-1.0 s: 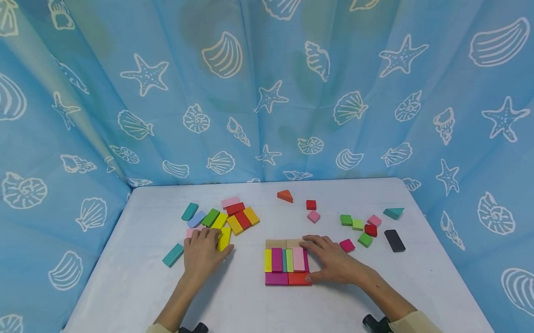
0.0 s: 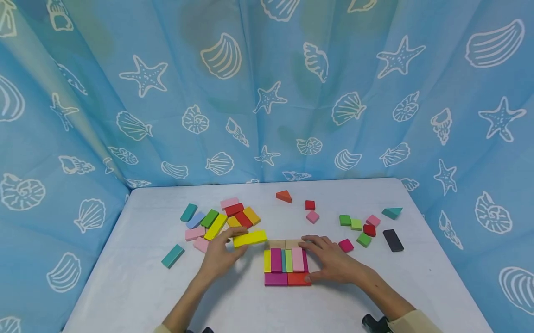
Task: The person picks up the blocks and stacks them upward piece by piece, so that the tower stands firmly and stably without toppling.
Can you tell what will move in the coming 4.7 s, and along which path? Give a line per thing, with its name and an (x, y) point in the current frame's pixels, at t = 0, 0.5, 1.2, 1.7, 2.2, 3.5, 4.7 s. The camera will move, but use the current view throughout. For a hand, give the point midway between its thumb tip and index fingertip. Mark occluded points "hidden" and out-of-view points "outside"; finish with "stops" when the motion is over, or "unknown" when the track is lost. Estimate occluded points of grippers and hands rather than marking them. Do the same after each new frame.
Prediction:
long yellow block: (249, 239) (286, 250) stops
long yellow block: (215, 227) (215, 227) (215, 227) (215, 227) (217, 226) (252, 233) (290, 265)
left hand: (253, 235) (288, 245) (288, 246) (280, 239) (232, 225) (254, 233) (290, 266)

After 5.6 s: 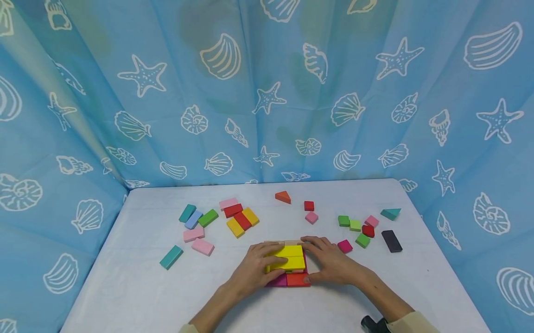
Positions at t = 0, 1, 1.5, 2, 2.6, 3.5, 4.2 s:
orange-yellow block: (235, 228) (235, 228) (236, 227) (238, 230) (277, 255) stops
left hand: (290, 263) (272, 237) (238, 222) (243, 223) (280, 242) (283, 243) (251, 216)

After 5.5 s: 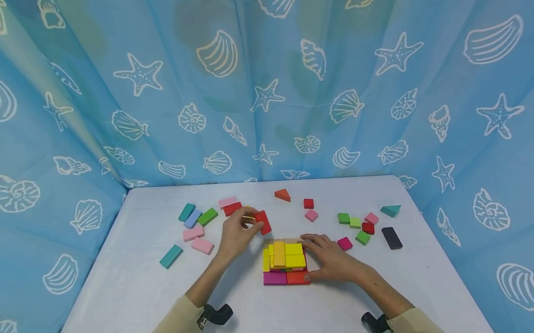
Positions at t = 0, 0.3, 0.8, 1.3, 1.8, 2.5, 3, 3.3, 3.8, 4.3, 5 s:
red rectangular block: (263, 222) (293, 245) (294, 255) stops
orange-yellow block: (250, 215) (250, 215) (250, 215) (250, 215) (250, 215) (250, 215) (250, 215) (250, 215) (251, 216) (256, 217) (285, 243)
left hand: (266, 217) (294, 235) (296, 244) (293, 243) (294, 244) (294, 244) (295, 244) (291, 236) (257, 212) (261, 215) (291, 242)

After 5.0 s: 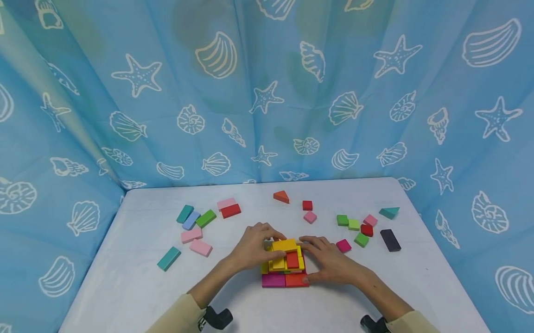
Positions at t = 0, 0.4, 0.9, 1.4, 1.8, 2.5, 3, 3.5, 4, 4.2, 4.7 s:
red rectangular block: (231, 211) (231, 211) (231, 211) (232, 210) (233, 212) (250, 221) (284, 248) (285, 257) stops
left hand: (289, 244) (289, 244) (282, 235) (242, 207) (239, 211) (256, 220) (288, 245) (291, 256) (294, 251) stops

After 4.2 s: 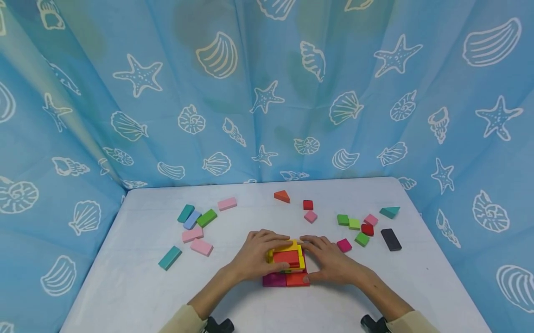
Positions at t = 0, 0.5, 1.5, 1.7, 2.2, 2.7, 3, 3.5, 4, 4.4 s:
pink rectangular block: (227, 203) (227, 203) (227, 203) (227, 203) (227, 203) (227, 204) (227, 203) (230, 206) (259, 209) (280, 233)
left hand: (294, 250) (294, 250) (293, 249) (288, 240) (241, 198) (230, 201) (230, 202) (234, 204) (261, 208) (282, 230)

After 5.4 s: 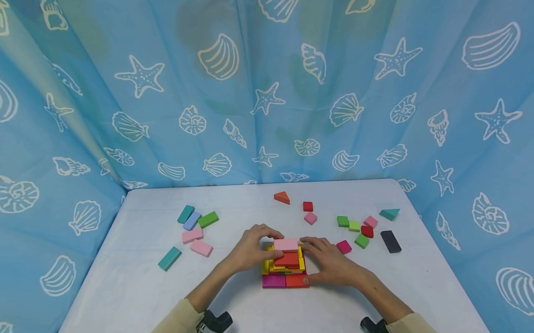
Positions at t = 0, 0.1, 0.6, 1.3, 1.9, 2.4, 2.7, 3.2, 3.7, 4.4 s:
green rectangular block: (209, 219) (209, 219) (209, 219) (209, 219) (208, 219) (212, 218) (235, 219) (278, 245) (286, 259) (286, 258)
left hand: (287, 242) (287, 242) (287, 242) (246, 216) (215, 216) (219, 216) (242, 217) (282, 242) (291, 256) (292, 256)

